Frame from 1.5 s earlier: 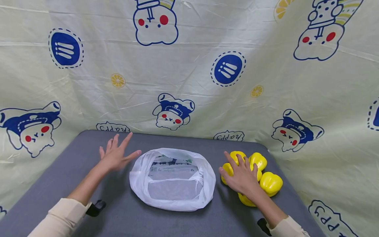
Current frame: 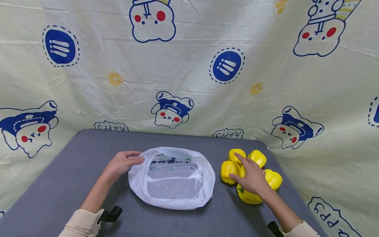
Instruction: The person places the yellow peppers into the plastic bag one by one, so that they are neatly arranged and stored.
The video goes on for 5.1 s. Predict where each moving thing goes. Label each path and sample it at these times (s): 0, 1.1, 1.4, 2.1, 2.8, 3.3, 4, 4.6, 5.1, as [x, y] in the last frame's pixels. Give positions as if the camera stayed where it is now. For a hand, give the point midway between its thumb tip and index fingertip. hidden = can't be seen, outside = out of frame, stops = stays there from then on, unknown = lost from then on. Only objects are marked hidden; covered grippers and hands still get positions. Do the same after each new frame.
yellow bell pepper: [230, 172] [230, 172] [230, 172] [230, 172] [226, 164] [206, 154] [175, 154] [161, 161] [157, 162]
right hand: [238, 164] [237, 166] [235, 167] [235, 169] [232, 160] [212, 151] [181, 153] [168, 159] [164, 160]

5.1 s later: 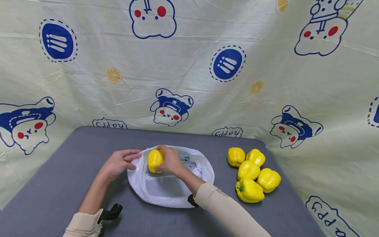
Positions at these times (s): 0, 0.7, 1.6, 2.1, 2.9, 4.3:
right hand: [163, 159] [163, 160] [161, 160] [170, 155] [200, 157] [251, 186]

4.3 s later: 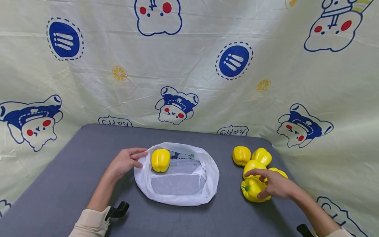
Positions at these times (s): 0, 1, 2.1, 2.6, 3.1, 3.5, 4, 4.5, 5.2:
yellow bell pepper: [255, 190] [254, 190] [252, 192] [252, 193] [251, 194] [251, 194] [249, 192] [245, 190] [244, 190]
right hand: [257, 186] [255, 186] [255, 187] [253, 187] [254, 188] [253, 187] [251, 185] [246, 183] [250, 187]

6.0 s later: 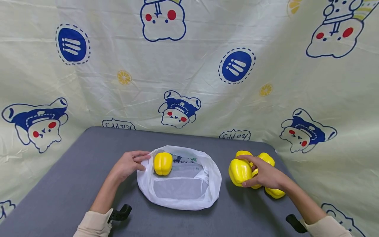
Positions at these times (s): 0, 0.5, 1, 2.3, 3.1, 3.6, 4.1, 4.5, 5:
yellow bell pepper: [240, 172] [221, 156] [202, 151] [183, 161] [181, 162] stops
right hand: [245, 170] [228, 155] [208, 150] [188, 160] [187, 161] stops

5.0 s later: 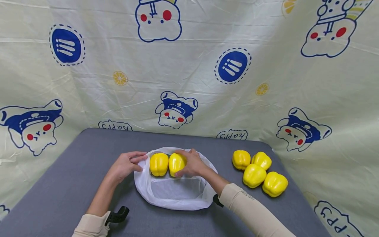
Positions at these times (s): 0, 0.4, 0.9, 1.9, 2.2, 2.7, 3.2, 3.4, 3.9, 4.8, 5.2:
yellow bell pepper: [254, 176] [254, 176] [254, 176] [254, 176] [254, 176] [254, 176] [254, 176] [253, 175] [253, 175] [252, 173] [248, 168]
right hand: [182, 162] [186, 160] [199, 155] [237, 158] [247, 161] [256, 167] [257, 171] [257, 171] [257, 172] [257, 170] [252, 165]

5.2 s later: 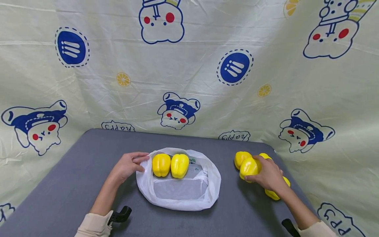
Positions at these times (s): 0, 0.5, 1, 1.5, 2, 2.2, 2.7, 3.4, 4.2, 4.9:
yellow bell pepper: [250, 169] [240, 162] [228, 157] [215, 156] [202, 160] [199, 163] [198, 167] stops
right hand: [254, 166] [244, 160] [232, 155] [220, 154] [208, 158] [204, 161] [203, 166] [202, 167] [203, 165] [232, 161]

